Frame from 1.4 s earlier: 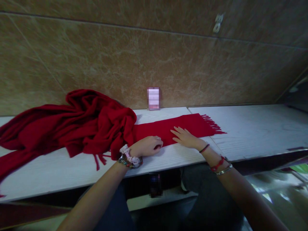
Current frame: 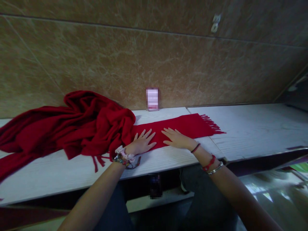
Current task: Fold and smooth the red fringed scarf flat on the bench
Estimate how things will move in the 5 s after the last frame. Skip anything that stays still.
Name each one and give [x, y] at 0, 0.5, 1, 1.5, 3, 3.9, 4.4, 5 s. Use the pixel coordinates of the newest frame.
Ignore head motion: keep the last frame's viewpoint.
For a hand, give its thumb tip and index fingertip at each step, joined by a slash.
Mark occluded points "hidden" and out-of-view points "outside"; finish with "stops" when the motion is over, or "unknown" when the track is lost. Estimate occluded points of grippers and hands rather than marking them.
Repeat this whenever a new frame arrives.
left hand: [156, 143]/[155, 133] [155, 143]/[148, 131] [153, 141]/[144, 129] [153, 141]/[145, 129] unknown
right hand: [163, 142]/[161, 131] [157, 139]/[156, 130] [151, 131]/[149, 125] [167, 124]/[168, 118] unknown

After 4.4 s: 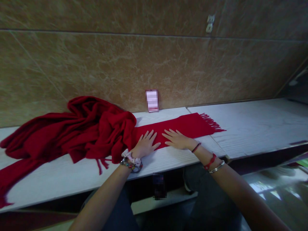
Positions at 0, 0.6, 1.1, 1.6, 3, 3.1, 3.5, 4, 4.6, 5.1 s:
left hand: [160, 144]/[156, 134] [144, 153]/[149, 143] [128, 149]/[135, 148] [129, 155]/[135, 154] [139, 157]/[147, 153] [142, 159]/[148, 153] [147, 164]/[147, 152] [139, 145]/[141, 144] [146, 140]/[143, 133] [147, 137]/[149, 135]
right hand: [165, 143]/[162, 135] [161, 149]/[155, 142] [157, 149]/[153, 147] [159, 149]/[155, 148] [160, 149]/[157, 151] [159, 149]/[156, 150] [149, 152]/[144, 142] [150, 151]/[148, 138] [150, 150]/[153, 135] [149, 150]/[152, 135]

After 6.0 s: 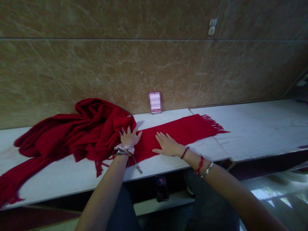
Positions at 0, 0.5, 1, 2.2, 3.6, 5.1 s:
left hand: [140, 132]/[136, 128] [150, 136]/[149, 129] [151, 137]/[150, 131] [157, 143]/[155, 135] [159, 147]/[168, 139] [157, 149]/[165, 148]
right hand: [152, 151]/[155, 136] [152, 151]/[155, 137] [156, 141]/[159, 130] [194, 126]/[192, 121] [182, 141]/[174, 139] [190, 139]/[186, 139]

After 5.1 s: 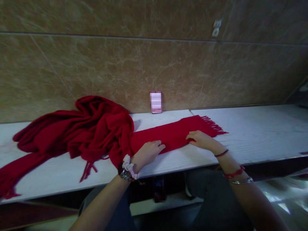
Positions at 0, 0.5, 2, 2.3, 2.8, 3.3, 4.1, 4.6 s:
left hand: [156, 150]/[164, 148] [167, 151]/[171, 147] [185, 140]/[185, 140] [185, 140]/[186, 140] [189, 147]/[195, 144] stops
right hand: [190, 140]/[186, 141] [192, 135]/[189, 136] [200, 133]/[198, 135] [201, 133]/[199, 133] [202, 137]/[198, 139] [199, 129]/[197, 126] [193, 128]/[189, 123] [188, 125]/[185, 120]

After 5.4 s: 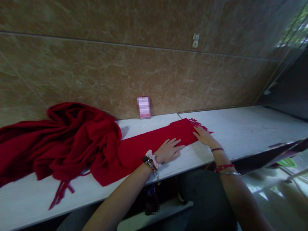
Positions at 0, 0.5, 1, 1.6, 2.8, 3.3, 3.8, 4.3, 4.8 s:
left hand: [180, 153]/[184, 147] [180, 152]/[184, 147] [180, 153]/[184, 147] [174, 158]/[176, 148] [160, 158]/[163, 151] [170, 153]/[174, 147] [167, 151]/[173, 146] [168, 149]/[171, 146] [167, 149]/[169, 148]
right hand: [192, 133]/[190, 127] [190, 135]/[189, 129] [191, 139]/[191, 132] [195, 134]/[194, 128] [183, 144]/[179, 143] [190, 141]/[181, 140] [193, 139]/[183, 138] [194, 138]/[184, 136] [194, 136]/[186, 135]

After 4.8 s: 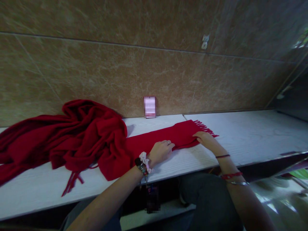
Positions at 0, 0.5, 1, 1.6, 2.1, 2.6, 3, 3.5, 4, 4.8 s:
left hand: [171, 149]/[173, 148] [173, 154]/[174, 155] [173, 150]/[177, 150] [176, 163]/[177, 160] [165, 145]/[170, 142] [162, 137]/[166, 136] [159, 140]/[165, 139] [175, 143]/[175, 141] [175, 141]/[177, 141] [175, 142]/[181, 141]
right hand: [198, 138]/[191, 136] [200, 143]/[198, 145] [198, 142]/[198, 142] [200, 153]/[200, 153] [190, 146]/[187, 141] [182, 142]/[178, 138] [183, 138]/[181, 139] [186, 137]/[182, 139] [198, 136]/[194, 137] [198, 138]/[193, 138]

